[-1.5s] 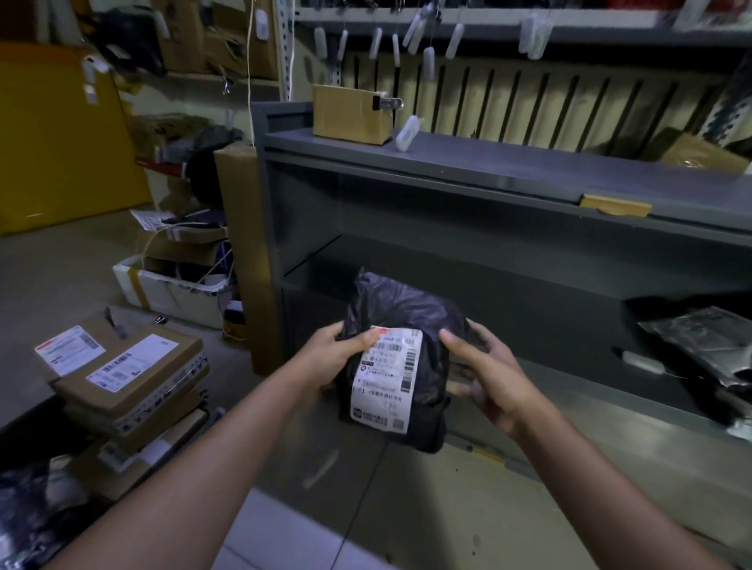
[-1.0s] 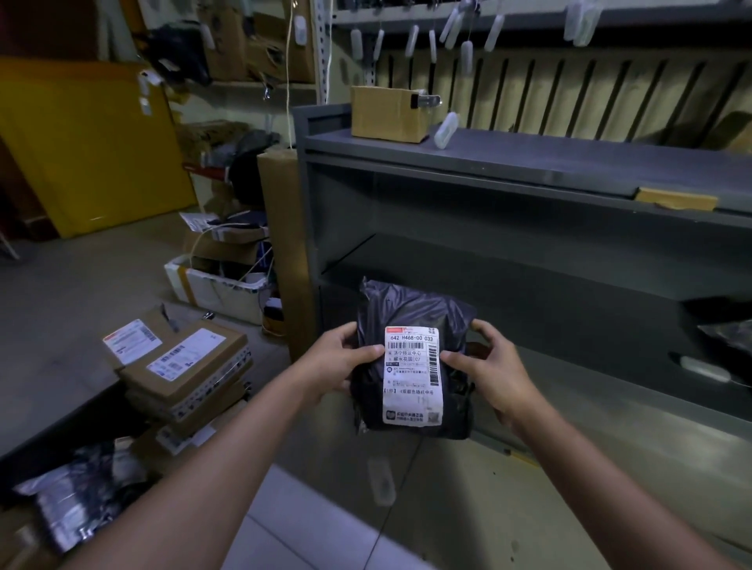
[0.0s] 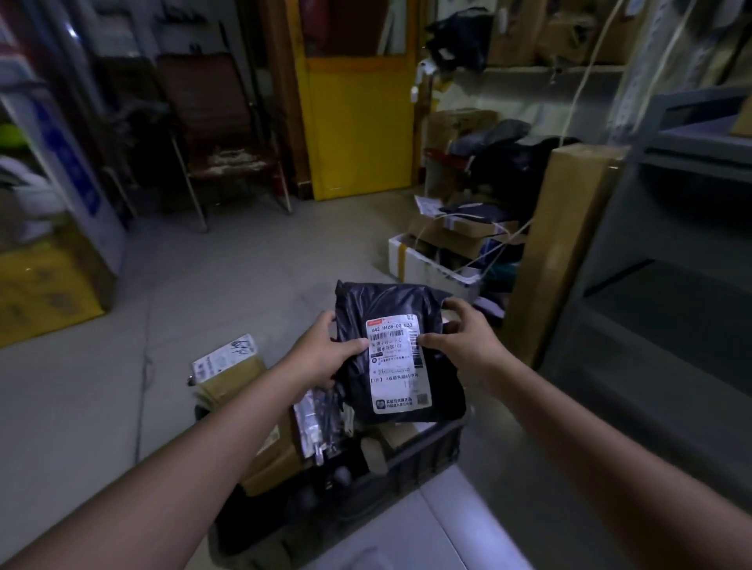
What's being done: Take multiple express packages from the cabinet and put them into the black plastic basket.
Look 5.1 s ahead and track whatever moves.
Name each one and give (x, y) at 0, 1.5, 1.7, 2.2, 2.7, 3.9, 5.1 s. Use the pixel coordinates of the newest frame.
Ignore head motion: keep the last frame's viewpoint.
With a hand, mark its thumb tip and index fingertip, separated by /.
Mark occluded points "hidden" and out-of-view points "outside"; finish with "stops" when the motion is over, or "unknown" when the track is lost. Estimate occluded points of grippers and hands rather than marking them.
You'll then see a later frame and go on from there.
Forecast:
black plastic mailer with white label: (397, 354) (325, 379) (325, 382) (322, 390) (324, 400) (323, 395) hidden
left hand: (368, 335)/(348, 318) (302, 385)/(300, 382) (301, 387)/(298, 385) (299, 394)/(291, 397) (301, 402)/(291, 403) (295, 374)/(294, 362) outside
right hand: (417, 339)/(431, 303) (331, 368)/(337, 352) (330, 370)/(337, 355) (326, 382)/(333, 367) (330, 393)/(339, 379) (335, 362)/(338, 358) outside

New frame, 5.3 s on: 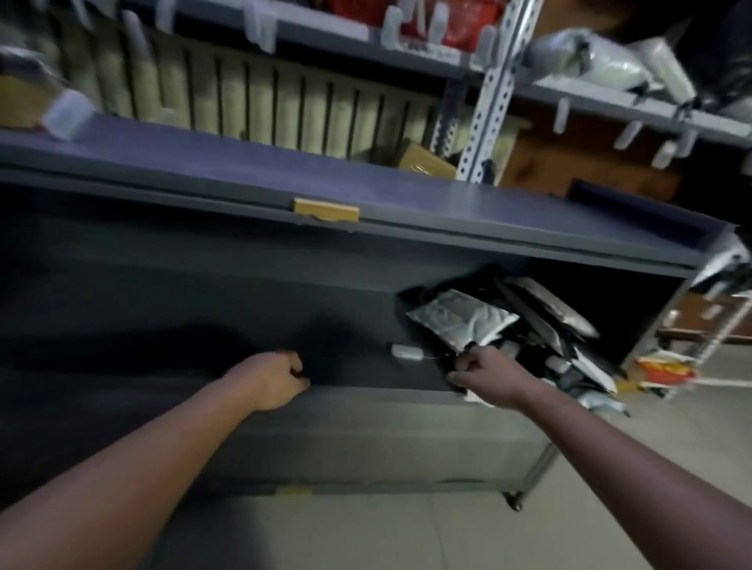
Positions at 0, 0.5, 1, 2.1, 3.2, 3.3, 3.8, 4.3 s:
wide white mailer with red-marked label: (463, 319) (463, 319) (457, 320) (367, 347) (217, 448) (214, 452) (186, 435) (181, 441)
left hand: (312, 379)/(302, 366) (434, 348)/(430, 354) (442, 316)/(432, 327) (331, 345)/(339, 323) (136, 477)/(183, 414) (140, 480)/(177, 425) (129, 421)/(155, 407) (112, 436)/(102, 394)
right hand: (449, 379)/(461, 383) (491, 336)/(496, 332) (476, 300)/(483, 300) (396, 361)/(405, 355) (261, 471)/(278, 464) (260, 467)/(272, 458) (281, 397)/(234, 421) (251, 464)/(216, 412)

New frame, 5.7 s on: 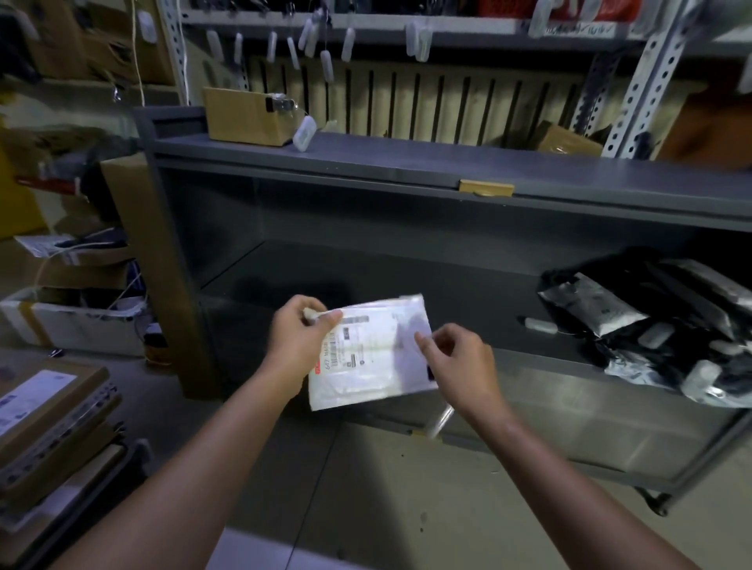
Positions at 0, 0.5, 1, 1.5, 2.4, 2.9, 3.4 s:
wide white mailer with red-marked label: (371, 351) (380, 333) (336, 345) (259, 362) outside outside outside
left hand: (336, 310)/(329, 307) (350, 347)/(337, 312) (309, 345)/(309, 332) (216, 358)/(230, 357) outside outside outside
right hand: (417, 330)/(425, 352) (393, 346)/(387, 327) (361, 344)/(358, 331) (304, 349)/(296, 341) outside outside outside

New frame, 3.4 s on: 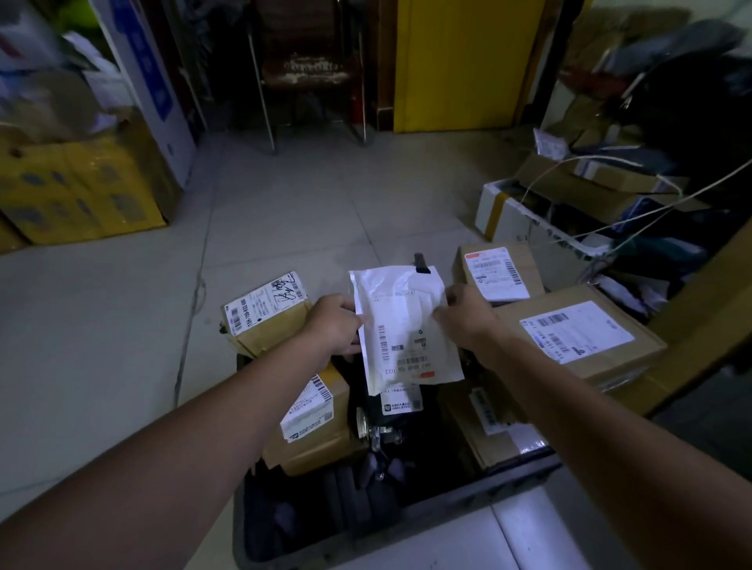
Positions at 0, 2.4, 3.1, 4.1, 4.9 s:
wide white mailer with red-marked label: (405, 327) (401, 377) (416, 393) hidden hidden
left hand: (362, 318)/(366, 314) (364, 352)/(361, 352) (443, 320)/(428, 309) unknown
right hand: (439, 307)/(435, 308) (425, 354)/(428, 346) (575, 334)/(577, 318) unknown

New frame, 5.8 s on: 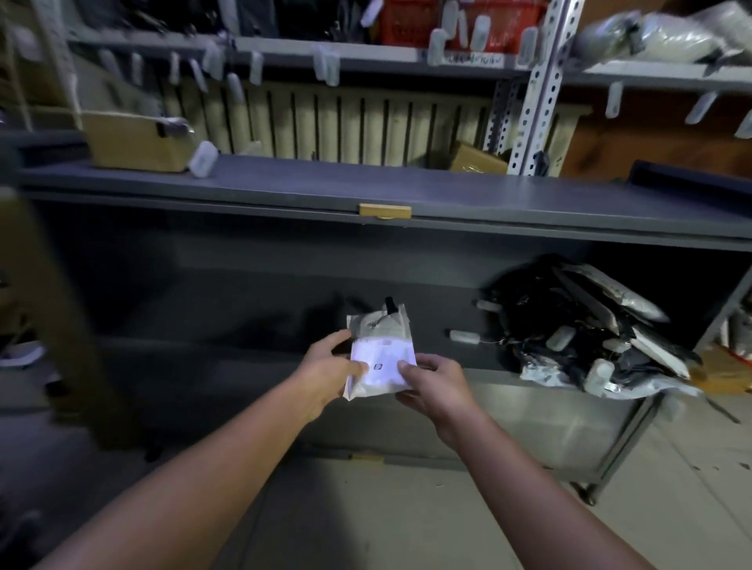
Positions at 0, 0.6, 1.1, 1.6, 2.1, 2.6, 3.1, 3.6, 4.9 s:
narrow white mailer with barcode sticker: (380, 353) (306, 376) (292, 384) (295, 384) (299, 364) (294, 366) (300, 373) (303, 355) (271, 366)
left hand: (367, 374)/(352, 333) (290, 407)/(284, 360) (259, 382)/(263, 344) (286, 396)/(290, 381) (299, 372)/(299, 361) (286, 352)/(294, 349) (271, 385)/(286, 332) (296, 368)/(290, 356) (218, 372)/(219, 350)
right hand: (400, 365)/(403, 361) (326, 421)/(331, 392) (321, 419)/(324, 392) (316, 401)/(324, 383) (349, 359)/(339, 358) (356, 380)/(331, 356) (353, 384)/(328, 358) (329, 377)/(324, 375) (303, 393)/(300, 388)

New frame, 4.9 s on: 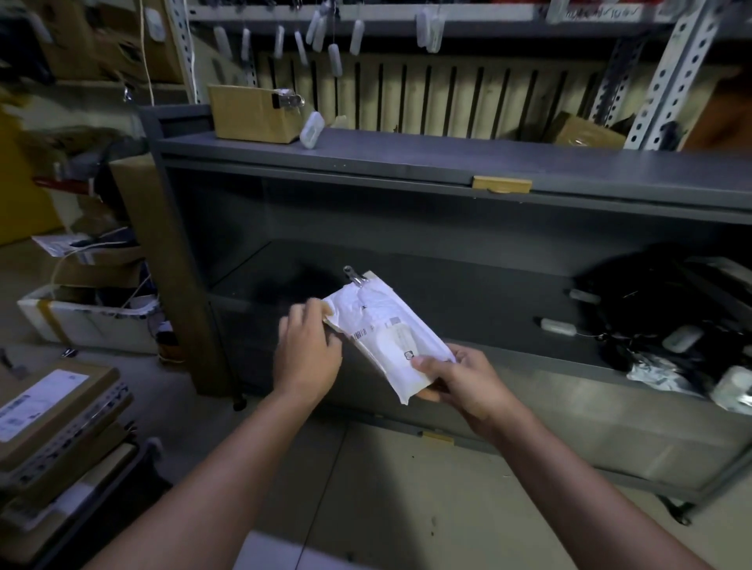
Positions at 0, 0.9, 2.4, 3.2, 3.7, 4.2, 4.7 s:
narrow white mailer with barcode sticker: (385, 334) (253, 306) outside outside outside outside outside
left hand: (329, 334)/(331, 314) (265, 321)/(258, 308) outside outside outside outside outside
right hand: (413, 364)/(408, 358) (309, 334)/(326, 323) outside outside outside outside outside

